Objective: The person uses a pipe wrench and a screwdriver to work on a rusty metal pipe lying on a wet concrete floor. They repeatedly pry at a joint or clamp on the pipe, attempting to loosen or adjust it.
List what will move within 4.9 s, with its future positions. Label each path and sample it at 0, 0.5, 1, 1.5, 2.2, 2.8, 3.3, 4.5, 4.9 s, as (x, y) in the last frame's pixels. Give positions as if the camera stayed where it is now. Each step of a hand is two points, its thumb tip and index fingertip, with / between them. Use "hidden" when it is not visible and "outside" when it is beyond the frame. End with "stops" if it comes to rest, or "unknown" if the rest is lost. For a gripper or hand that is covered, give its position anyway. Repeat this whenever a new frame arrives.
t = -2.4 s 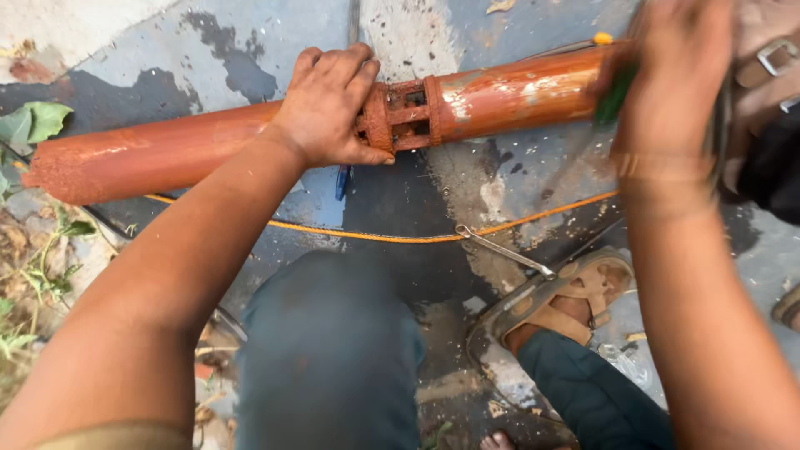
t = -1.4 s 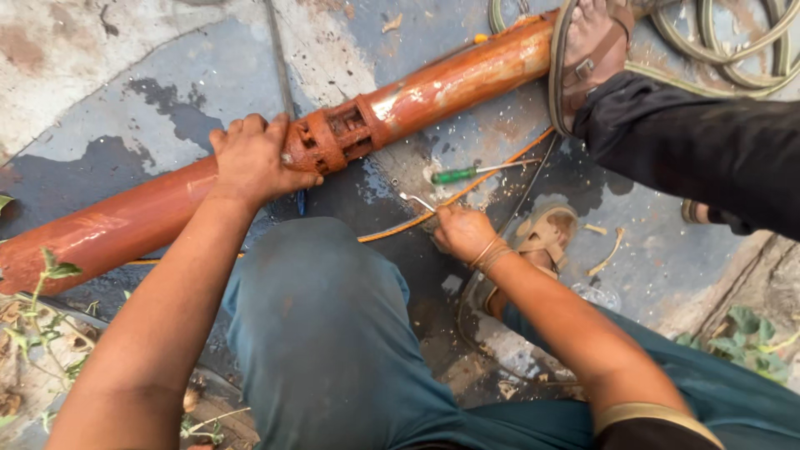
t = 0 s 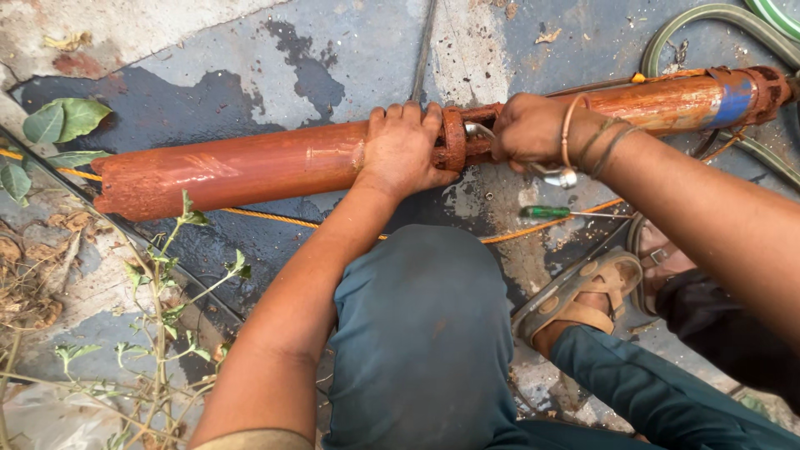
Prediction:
rusty orange metal pump pipe: (448, 138) (450, 147) (450, 148) (446, 153) (446, 153) (449, 156) stops
silver ring spanner: (519, 155) (515, 179) (521, 166) (512, 123) (524, 113) (495, 118) (517, 104) (497, 299) (464, 305)
left hand: (450, 176)/(432, 105) (451, 189)/(464, 111) (452, 190)/(452, 112) (449, 194)/(481, 128) (440, 190)/(451, 120) (450, 193)/(445, 123) (453, 190)/(451, 133) (450, 196)/(450, 128) (447, 191)/(447, 121)
right hand: (501, 160)/(507, 169) (497, 175)/(506, 185) (501, 164)/(504, 170) (486, 128)/(490, 144) (524, 66)/(510, 106) (502, 36)/(503, 65) (516, 54)/(511, 95) (458, 306)/(484, 304) (542, 223)/(544, 206)

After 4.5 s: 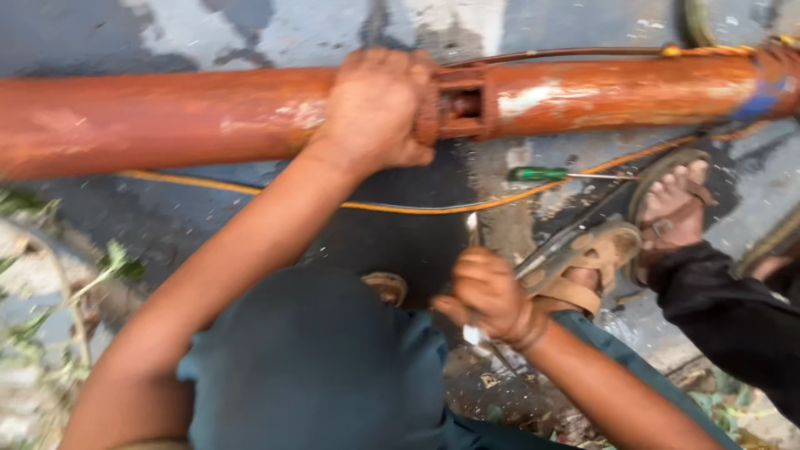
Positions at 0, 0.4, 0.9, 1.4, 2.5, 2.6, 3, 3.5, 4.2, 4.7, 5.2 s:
rusty orange metal pump pipe: (428, 106) (425, 105) (428, 101) (424, 103) (414, 107) (414, 107) (414, 99) (408, 95) (401, 109) (396, 117) (394, 122)
silver ring spanner: (474, 278) (437, 285) stops
green-handled screwdriver: (570, 175) (581, 175) (503, 244) (452, 215) (453, 210) (455, 183) (466, 138) (457, 128) (457, 130) (454, 136) (452, 138)
left hand: (422, 152)/(423, 61) (418, 146)/(417, 51) (419, 144)/(415, 55) (418, 146)/(416, 51) (410, 150)/(407, 64) (411, 150)/(408, 62) (416, 157)/(393, 65) (410, 150)/(394, 58) (381, 159)/(393, 58) (372, 167)/(382, 68) (369, 172)/(381, 75)
right hand: (429, 285)/(458, 283) (533, 183)/(537, 163) (509, 271)/(533, 267) (442, 242)/(457, 243) (428, 226)/(438, 223) (427, 203)/(439, 199) (431, 173)/(432, 181) (433, 150)/(415, 180) (430, 168)/(417, 198) (426, 176)/(415, 206) (422, 175)/(412, 204)

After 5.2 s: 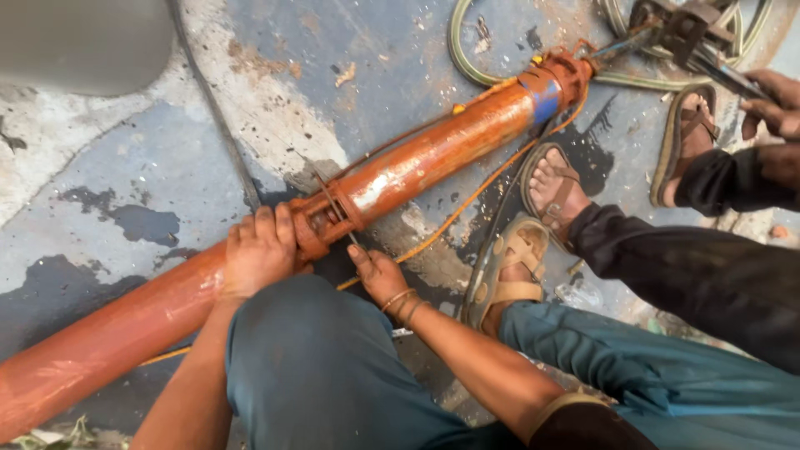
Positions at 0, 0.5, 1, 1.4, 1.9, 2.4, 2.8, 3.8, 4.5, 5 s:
rusty orange metal pump pipe: (306, 229) (304, 229) (300, 224) (301, 223) (296, 220) (291, 215) (303, 218) (311, 214) stops
green-handled screwdriver: (346, 225) (346, 227) (340, 220) (342, 220) (337, 219) (333, 214) (346, 223) (435, 249) (369, 187) (340, 172)
left hand: (308, 272)/(278, 205) (304, 266)/(277, 204) (291, 245)/(275, 201) (283, 234)/(273, 200) (279, 234)/(271, 192) (274, 232)/(265, 186) (302, 248)/(277, 188) (305, 251)/(281, 186) (306, 250)/(283, 183) (303, 251)/(288, 197)
right hand: (353, 250)/(361, 272) (351, 249)/(360, 271) (348, 244)/(356, 270) (349, 245)/(358, 268) (346, 243)/(358, 274) (342, 238)/(353, 269) (345, 238)/(355, 257) (468, 283)/(460, 255) (373, 186)/(379, 168) (324, 151)/(325, 141)

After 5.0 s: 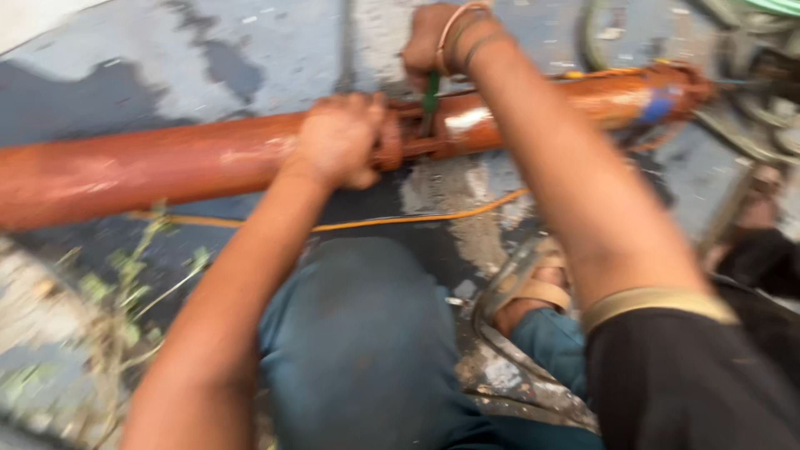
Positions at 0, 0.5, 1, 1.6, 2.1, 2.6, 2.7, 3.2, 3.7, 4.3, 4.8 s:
rusty orange metal pump pipe: (388, 138) (373, 143) (374, 140) (381, 133) (380, 138) (381, 138) (381, 136) (378, 122) (380, 124) (371, 131) (373, 148)
green-handled screwdriver: (430, 106) (409, 135) (410, 135) (529, 178) (419, 212) (419, 192) (416, 164) (418, 155) (416, 156) (403, 165) (410, 179)
left hand: (363, 171)/(372, 110) (361, 176)/(363, 98) (360, 176)/(362, 100) (362, 171)/(371, 93) (358, 175)/(368, 94) (360, 170)/(368, 91) (361, 172)/(368, 93) (364, 163)/(341, 94) (362, 166)/(347, 105) (356, 175)/(343, 113) (344, 140)/(349, 119)
right hand: (426, 77)/(428, 70) (409, 85)/(411, 81) (410, 83)/(412, 77) (523, 197)/(525, 186) (411, 235)/(410, 240) (412, 208)/(414, 213) (409, 199)/(411, 202) (423, 173)/(402, 186) (420, 173)/(401, 192) (406, 186)/(393, 210) (411, 193)/(400, 217)

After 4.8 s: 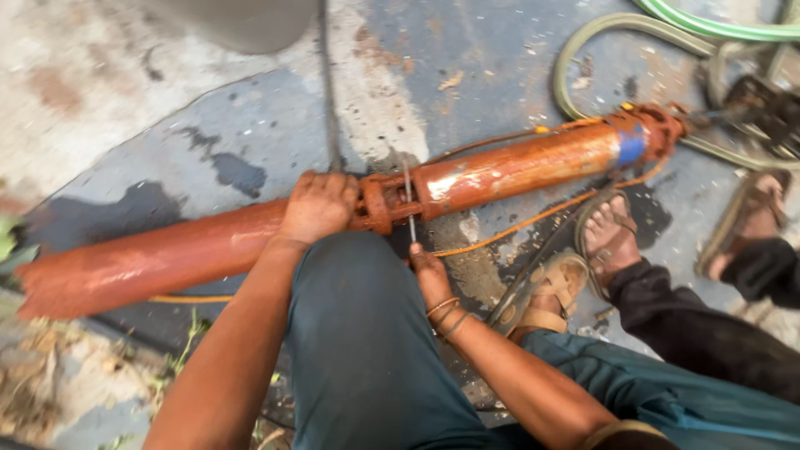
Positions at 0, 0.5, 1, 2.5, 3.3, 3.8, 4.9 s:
rusty orange metal pump pipe: (374, 204) (370, 206) (359, 207) (364, 183) (352, 185) (362, 189) (363, 166)
green-handled screwdriver: (411, 225) (408, 221) (398, 222) (403, 193) (410, 217) (413, 212) (406, 181)
left hand: (346, 201)/(349, 180) (210, 231)/(201, 221) (224, 268)/(186, 211) (211, 272)/(197, 196) (186, 282)/(166, 196) (247, 241)/(210, 202) (214, 219)/(189, 140)
right hand: (414, 239)/(405, 261) (403, 231)/(405, 255) (386, 247)/(390, 255) (396, 206)/(392, 240) (419, 235)/(422, 268) (417, 243)/(416, 239) (408, 214)/(408, 207)

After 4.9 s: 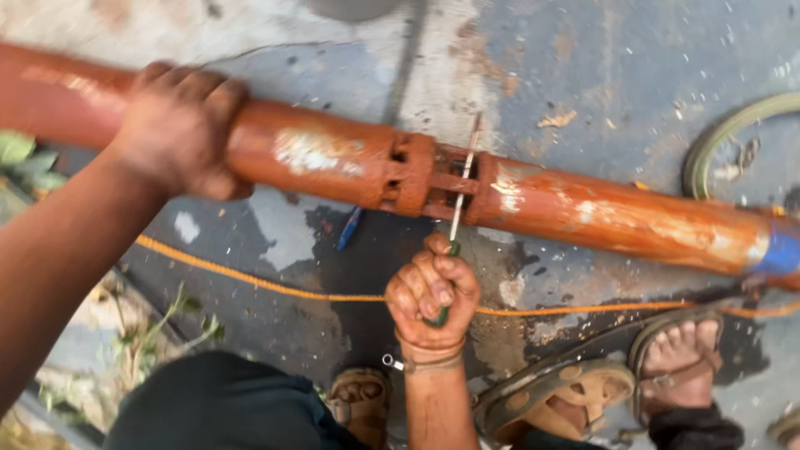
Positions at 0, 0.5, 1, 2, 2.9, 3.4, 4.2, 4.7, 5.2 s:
rusty orange metal pump pipe: (416, 175) (407, 177) (395, 167) (401, 114) (413, 88) (415, 107) (435, 116) (446, 110) (429, 135)
green-handled screwdriver: (456, 219) (457, 218) (456, 194) (413, 135) (422, 201) (438, 208) (469, 167) (485, 156) (466, 188)
left hand: (236, 181)/(236, 87) (232, 190)/(234, 98) (229, 180)/(227, 85) (247, 150)/(242, 60) (355, 139)/(353, 43) (355, 150)/(355, 49) (364, 156)/(362, 61) (382, 148)/(379, 68) (371, 182)/(363, 75)
right hand: (444, 258)/(447, 252) (438, 254)/(445, 248) (444, 205)/(452, 219) (387, 114)/(389, 126) (420, 265)/(411, 242) (432, 239)/(431, 231) (478, 186)/(450, 209) (486, 171)/(466, 208) (470, 220)/(448, 243)

